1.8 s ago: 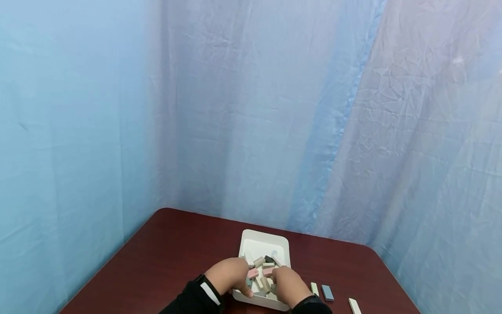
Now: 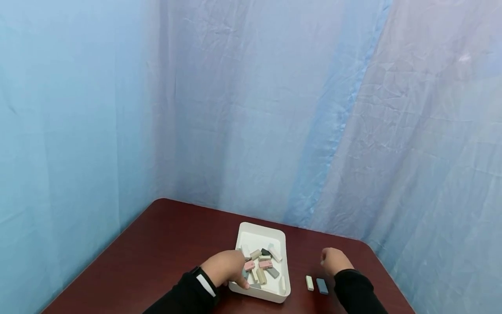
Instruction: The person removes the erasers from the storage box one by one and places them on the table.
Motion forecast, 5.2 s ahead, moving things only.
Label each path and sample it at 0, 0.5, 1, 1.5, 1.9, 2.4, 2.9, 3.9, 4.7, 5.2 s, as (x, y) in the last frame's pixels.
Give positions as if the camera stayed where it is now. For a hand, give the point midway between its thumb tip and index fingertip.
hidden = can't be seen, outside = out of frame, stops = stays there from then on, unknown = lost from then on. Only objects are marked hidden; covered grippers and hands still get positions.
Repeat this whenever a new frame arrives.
beige eraser: (261, 276) (261, 276) (261, 276) (261, 276) (261, 276) (261, 276) (260, 275) (308, 278) hidden hidden
right hand: (323, 264) (329, 276) (327, 270) (306, 258) (265, 269) (263, 278) (259, 276) (301, 281) (332, 308) (314, 291)

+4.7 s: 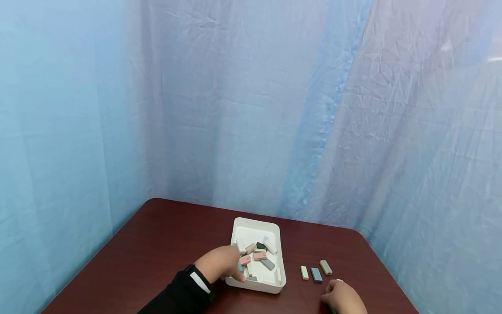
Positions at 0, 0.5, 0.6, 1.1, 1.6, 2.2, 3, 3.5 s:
small cream eraser: (249, 269) (249, 269) (249, 269) (249, 269) (249, 269) (258, 259) (269, 248) hidden
right hand: (327, 296) (309, 280) (297, 275) (253, 274) (247, 268) (248, 273) (268, 253) (282, 256)

